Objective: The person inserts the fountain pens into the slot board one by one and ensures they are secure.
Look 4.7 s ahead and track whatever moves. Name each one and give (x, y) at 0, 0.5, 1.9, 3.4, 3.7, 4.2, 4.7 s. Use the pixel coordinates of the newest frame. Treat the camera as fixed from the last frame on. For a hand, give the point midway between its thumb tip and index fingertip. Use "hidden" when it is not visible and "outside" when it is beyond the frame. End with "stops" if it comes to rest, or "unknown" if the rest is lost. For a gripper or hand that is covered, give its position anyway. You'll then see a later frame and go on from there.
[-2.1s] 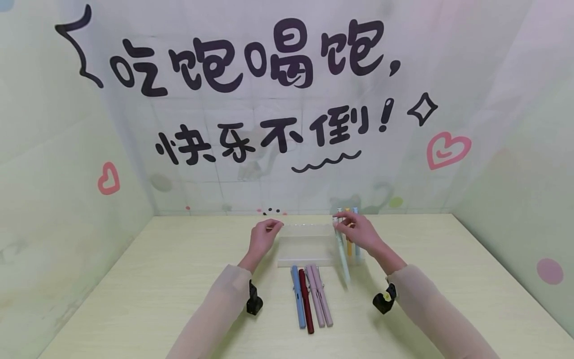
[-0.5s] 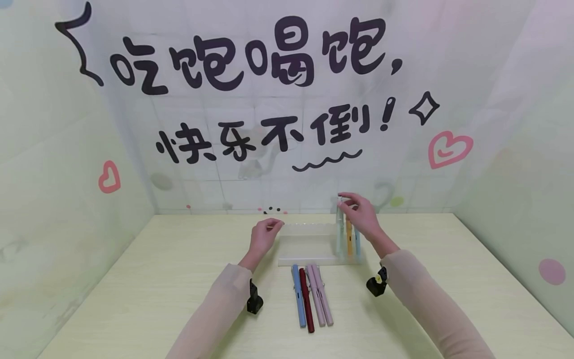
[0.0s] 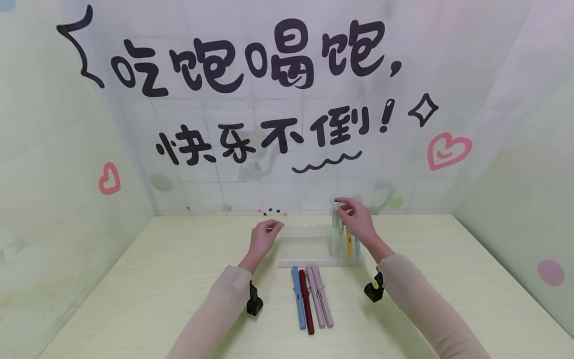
right hand: (326, 204) (324, 209) (323, 212) (323, 212) (325, 209) (322, 222) (319, 243)

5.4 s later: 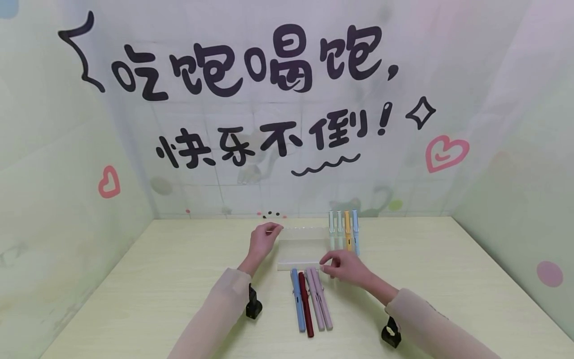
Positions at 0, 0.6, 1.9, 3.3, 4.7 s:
mauve fountain pen: (323, 298) (323, 298) (331, 301) (336, 293) (333, 256)
right hand: (313, 267) (310, 276) (310, 280) (310, 270) (316, 231)

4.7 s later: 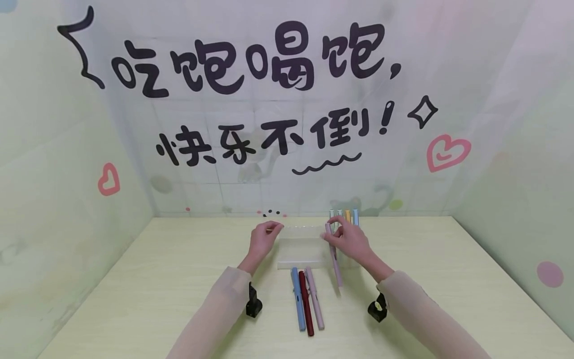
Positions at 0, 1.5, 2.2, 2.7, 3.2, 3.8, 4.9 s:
mauve fountain pen: (334, 255) (328, 229) (326, 232) (325, 234) stops
right hand: (317, 230) (316, 207) (314, 209) (312, 216) stops

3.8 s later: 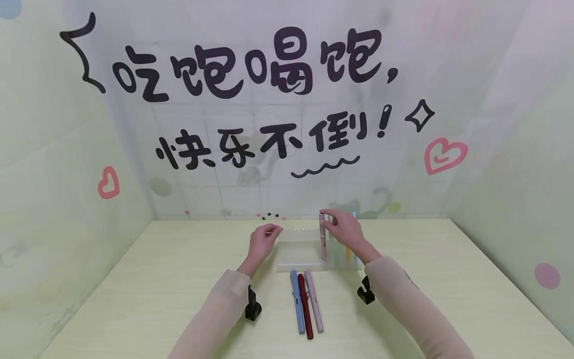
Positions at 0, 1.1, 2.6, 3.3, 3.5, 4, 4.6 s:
right hand: (312, 216) (315, 218) (313, 227) (307, 265) (303, 272) (299, 277) (303, 280)

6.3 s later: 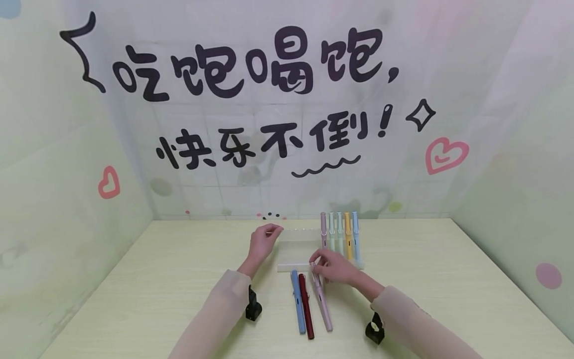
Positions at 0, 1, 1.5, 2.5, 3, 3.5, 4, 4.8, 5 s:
lilac fountain pen: (321, 297) (323, 260) (324, 246) (319, 234) (318, 235) stops
right hand: (304, 266) (310, 232) (313, 218) (312, 208) (311, 212) (308, 216) stops

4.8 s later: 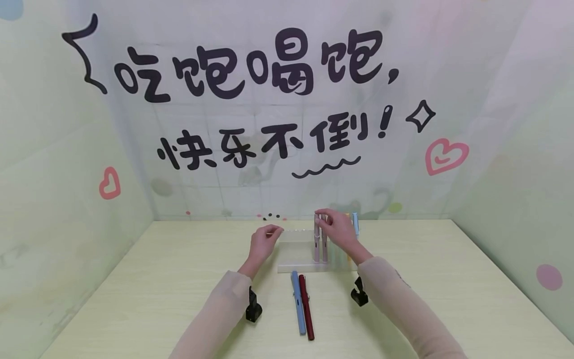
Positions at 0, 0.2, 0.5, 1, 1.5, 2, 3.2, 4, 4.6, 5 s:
right hand: (307, 216) (307, 216) (307, 216) (307, 216) (308, 219) (306, 230) (301, 269) (294, 281) stops

